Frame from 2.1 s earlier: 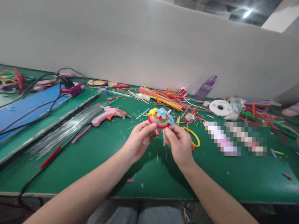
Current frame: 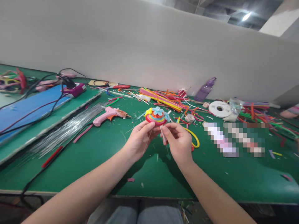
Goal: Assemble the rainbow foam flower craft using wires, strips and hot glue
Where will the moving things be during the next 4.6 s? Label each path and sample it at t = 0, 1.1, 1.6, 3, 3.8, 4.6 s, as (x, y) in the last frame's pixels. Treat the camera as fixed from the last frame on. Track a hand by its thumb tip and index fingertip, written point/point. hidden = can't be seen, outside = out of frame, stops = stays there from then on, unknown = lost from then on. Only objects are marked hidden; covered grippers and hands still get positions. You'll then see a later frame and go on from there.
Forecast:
rainbow flower craft with wire legs: (156, 117) (153, 116) (151, 113) (158, 116) stops
left hand: (156, 122)/(160, 122) (154, 120)/(156, 119) (150, 119)/(151, 121) (160, 125)/(161, 123) (159, 125)/(161, 124) (162, 128)/(164, 123)

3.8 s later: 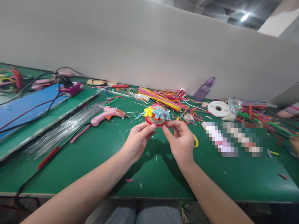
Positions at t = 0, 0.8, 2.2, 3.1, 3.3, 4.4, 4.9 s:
left hand: (158, 125)/(159, 124) (161, 128)/(163, 122) stops
right hand: (164, 126)/(168, 126) (164, 127)/(167, 127) (162, 127)/(163, 124) (162, 127)/(163, 124) (160, 128)/(163, 125) (163, 124)/(163, 122) (163, 125)/(162, 123)

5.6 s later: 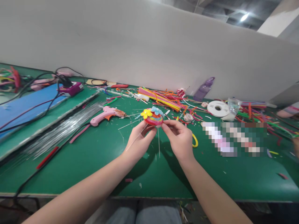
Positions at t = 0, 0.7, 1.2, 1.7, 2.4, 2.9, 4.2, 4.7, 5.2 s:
rainbow flower craft with wire legs: (153, 116) (153, 117) (154, 117) (154, 117) (153, 117) (156, 118) (145, 112) (161, 125) (156, 127)
short pale pink ribbon strip: hidden hidden hidden hidden hidden hidden (171, 126) (179, 122) (172, 123)
left hand: (159, 129)/(161, 120) (160, 129)/(161, 122) (159, 128)/(160, 122) (160, 128)/(160, 123) (161, 127)/(161, 122) (156, 126)/(163, 122) (142, 112)/(148, 115) (161, 128)/(163, 128) (152, 133)/(155, 136)
right hand: (163, 125)/(162, 123) (162, 125)/(164, 123) (162, 127)/(163, 125) (162, 128)/(163, 128) (162, 128)/(163, 128) (163, 129)/(163, 129) (176, 123)/(177, 120) (183, 120)/(186, 118) (177, 121)/(180, 118)

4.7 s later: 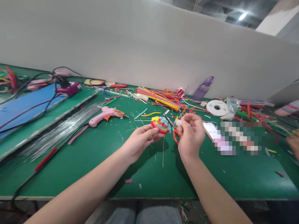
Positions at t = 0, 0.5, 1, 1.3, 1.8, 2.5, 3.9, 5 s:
rainbow flower craft with wire legs: (160, 126) (155, 127) stops
short pale pink ribbon strip: (178, 123) (172, 123) (159, 127) (156, 125) (166, 117) (166, 118) (157, 126) (153, 127)
left hand: (161, 128)/(163, 128) (151, 133)/(154, 136) (146, 136)/(148, 132) (156, 124)/(158, 125) (153, 132)/(149, 134) (150, 137)/(147, 137) (148, 127)/(150, 129) (147, 127)/(149, 129)
right hand: (182, 120)/(185, 118) (176, 121)/(179, 118) (161, 128)/(163, 125) (159, 129)/(157, 127) (169, 121)/(165, 118) (170, 121)/(167, 118) (161, 127)/(161, 127) (158, 128)/(158, 129)

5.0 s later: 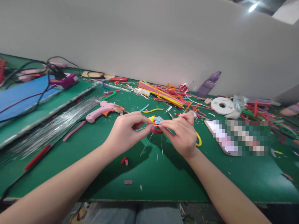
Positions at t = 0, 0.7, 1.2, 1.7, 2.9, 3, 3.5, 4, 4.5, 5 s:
left hand: (151, 124)/(153, 127) (150, 124)/(151, 128) (148, 120)/(148, 122) (145, 119)/(144, 121) (156, 127)/(155, 127) stops
right hand: (162, 126)/(162, 127) (161, 126)/(160, 129) (161, 125)/(160, 129) (161, 125)/(159, 130) (163, 130)/(164, 133) (164, 129)/(165, 132) (165, 125)/(166, 126) (163, 126)/(164, 127) (162, 127)/(161, 129) (160, 127)/(160, 129)

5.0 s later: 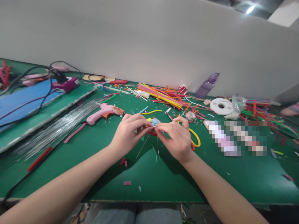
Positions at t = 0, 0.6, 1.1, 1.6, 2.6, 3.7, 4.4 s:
short pale pink ribbon strip: (154, 128) (153, 128) (155, 130) (151, 128) (168, 117) (161, 124) (158, 131)
left hand: (152, 128)/(151, 128) (153, 129)/(152, 129) (154, 132)/(153, 133) (139, 120)/(140, 121) (145, 118)/(138, 131) (149, 127)/(148, 134) (154, 132)/(155, 131)
right hand: (158, 128)/(158, 130) (155, 129)/(154, 130) (155, 129)/(154, 130) (155, 129)/(155, 131) (172, 119)/(173, 119) (165, 127)/(167, 121) (159, 135)/(159, 131)

